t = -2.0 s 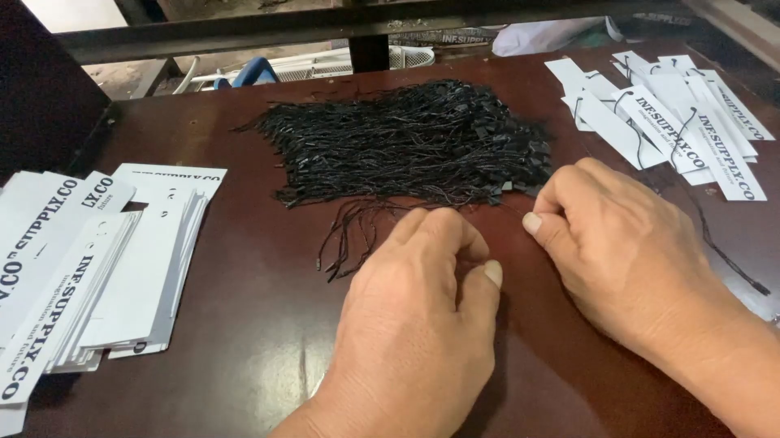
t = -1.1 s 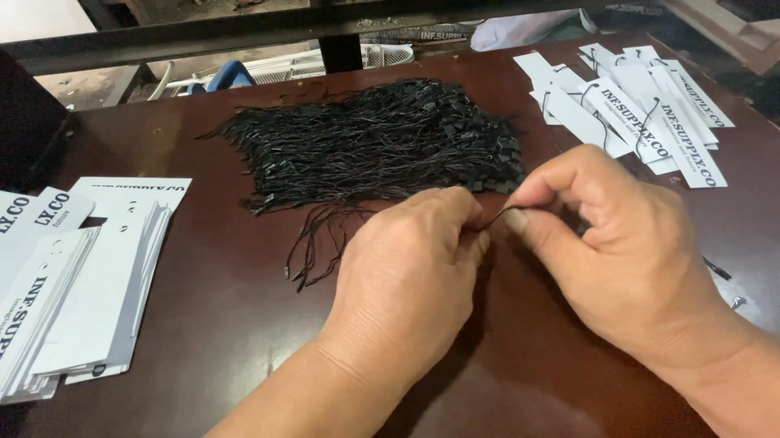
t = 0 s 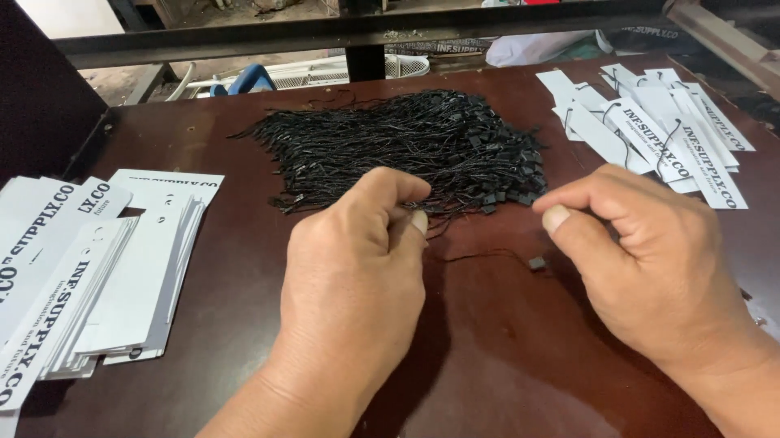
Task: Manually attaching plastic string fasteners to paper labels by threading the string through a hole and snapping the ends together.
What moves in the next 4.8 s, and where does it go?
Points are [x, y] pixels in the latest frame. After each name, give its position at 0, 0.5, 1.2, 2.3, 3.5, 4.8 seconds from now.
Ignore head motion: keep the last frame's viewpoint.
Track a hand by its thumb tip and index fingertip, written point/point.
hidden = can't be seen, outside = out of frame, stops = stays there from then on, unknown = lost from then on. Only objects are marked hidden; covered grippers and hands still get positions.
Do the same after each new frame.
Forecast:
black string fastener: [487, 254] [465, 260] [463, 267] [465, 265] hidden hidden
white paper label: [129, 275] [129, 275] [129, 275] [155, 233] [472, 249] [562, 353]
left hand: [412, 219]/[427, 203] [445, 256]/[458, 206] [425, 230]/[429, 212] [109, 224]/[106, 254] [460, 263]/[481, 240] [459, 276]/[454, 288]
right hand: [563, 212]/[543, 220] [459, 277]/[444, 250] [471, 268]/[480, 282] [476, 265]/[484, 283] [488, 248]/[488, 258] [486, 264]/[472, 294]

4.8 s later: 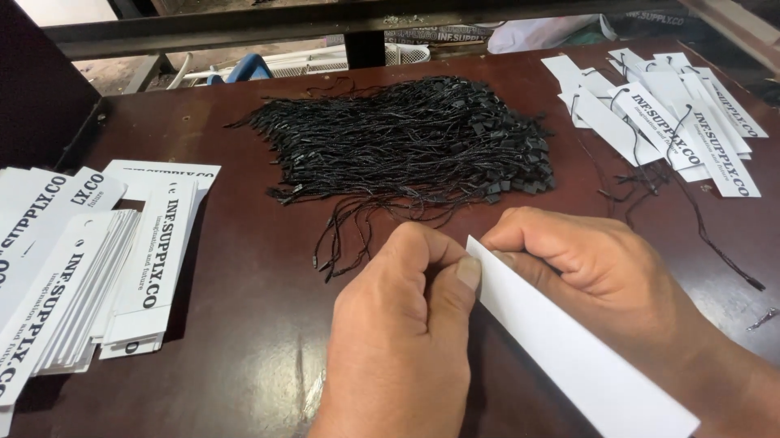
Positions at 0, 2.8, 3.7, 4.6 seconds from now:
white paper label: [573, 347] [698, 158] stops
left hand: [464, 267]/[458, 279] [496, 300]/[499, 317] [510, 315]/[502, 320] [467, 228]/[468, 238]
right hand: [493, 254]/[477, 286] [739, 126]/[733, 93] [528, 199]/[512, 187] [530, 200]/[528, 200]

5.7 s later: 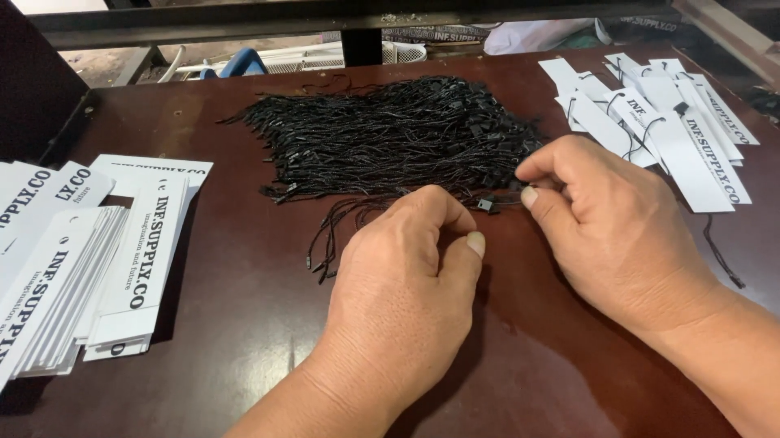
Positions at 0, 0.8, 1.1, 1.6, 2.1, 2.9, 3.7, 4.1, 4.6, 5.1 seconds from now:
black string fastener: hidden hidden hidden hidden hidden [497, 190] [518, 179] [512, 188] [538, 161] [607, 181]
left hand: [467, 239]/[464, 250] [468, 241]/[465, 247] [463, 236]/[461, 237] [436, 216]/[434, 202] [447, 221]/[441, 206] [484, 235]/[460, 245] [479, 189]/[471, 193] [497, 190]/[488, 192] [455, 176]/[458, 178] [351, 208]/[378, 186]
right hand: [535, 193]/[525, 179] [541, 196]/[525, 181] [543, 196]/[523, 189] [491, 220]/[471, 200] [503, 204]/[507, 213] [529, 191]/[518, 188] [550, 178]/[545, 165] [511, 210]/[501, 189] [608, 150]/[582, 158] [636, 135]/[612, 144]

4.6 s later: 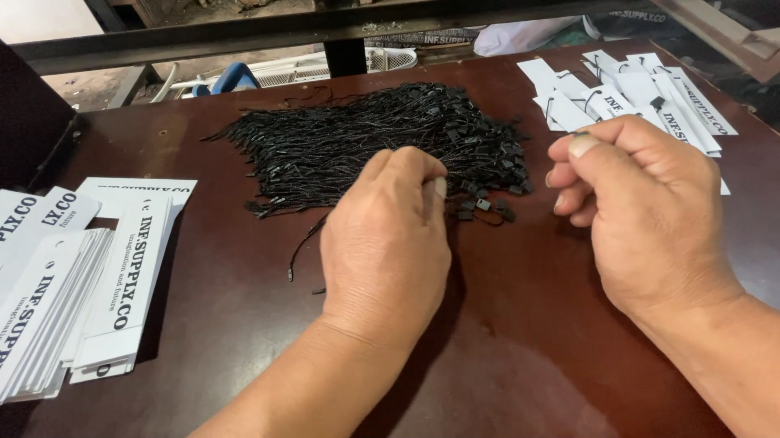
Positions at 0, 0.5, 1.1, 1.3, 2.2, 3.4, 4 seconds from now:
black string fastener: [512, 164] [580, 181] [491, 145] [471, 137] [446, 252] [464, 341] [464, 341]
white paper label: [130, 263] [130, 263] [130, 263] [130, 263] [130, 263] [134, 242] [77, 242]
left hand: [430, 184]/[433, 185] [332, 219]/[358, 196] [409, 150]/[413, 161] [354, 146]/[373, 163] [438, 228]/[433, 183] [165, 255]/[104, 272] [69, 232]/[73, 282]
right hand: [578, 150]/[555, 160] [605, 135]/[583, 145] [572, 149]/[551, 162] [587, 144]/[565, 154] [433, 268]/[430, 259] [443, 271]/[456, 290] [445, 275]/[458, 293]

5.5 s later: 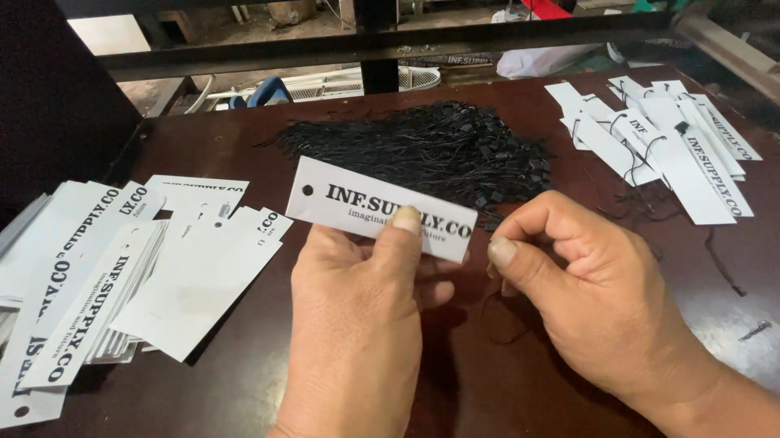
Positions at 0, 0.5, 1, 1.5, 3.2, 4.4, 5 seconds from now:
black string fastener: [494, 319] [508, 302] [513, 298] [514, 250] hidden [654, 142] [654, 142]
white paper label: [381, 209] [478, 277] [497, 327] [537, 343] hidden [678, 170] [678, 170]
white paper label: [201, 288] [201, 288] [201, 288] [201, 288] [201, 288] [238, 243] [204, 248]
left hand: [454, 231]/[436, 127] [476, 279]/[503, 177] [481, 248]/[504, 252] [481, 242]/[458, 255] [467, 273]/[460, 289] [240, 256]/[212, 259] [198, 253]/[175, 272]
right hand: [488, 257]/[494, 278] [501, 253]/[504, 270] [493, 248]/[492, 260] [527, 246]/[485, 274] unknown

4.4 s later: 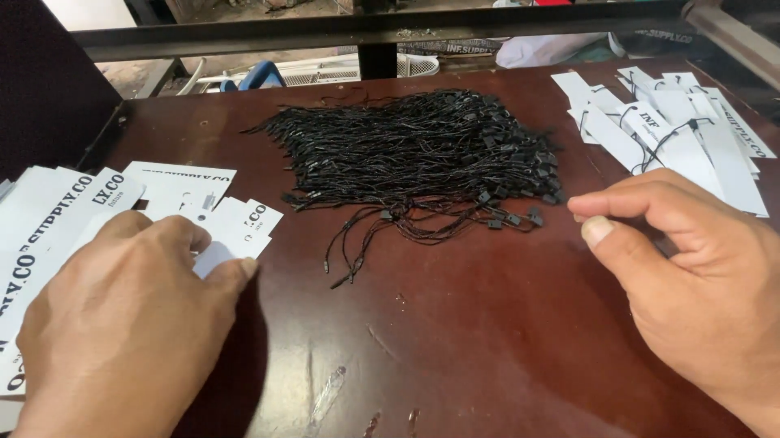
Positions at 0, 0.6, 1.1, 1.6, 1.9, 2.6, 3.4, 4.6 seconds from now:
white paper label: hidden hidden [103, 274] [188, 251] [260, 256] [265, 271] [241, 308] [241, 308]
white paper label: [222, 237] [186, 242] [150, 235] [153, 235] [155, 235] [162, 235] stops
black string fastener: [512, 226] [512, 226] [512, 226] [512, 226] [512, 226] [516, 226] [528, 243] [539, 255]
left hand: [224, 251]/[195, 254] [180, 247]/[154, 268] [108, 200]/[96, 233] [167, 236]/[173, 184] [246, 226]/[246, 252] [245, 252]/[238, 233] [457, 278]/[440, 302] [473, 291]/[456, 304]
right hand: [594, 219]/[575, 210] [599, 220]/[577, 213] [593, 223]/[571, 216] [584, 230]/[563, 222] [579, 234]/[559, 218] [552, 247]/[530, 219] [567, 235]/[571, 239] [583, 239]/[578, 242]

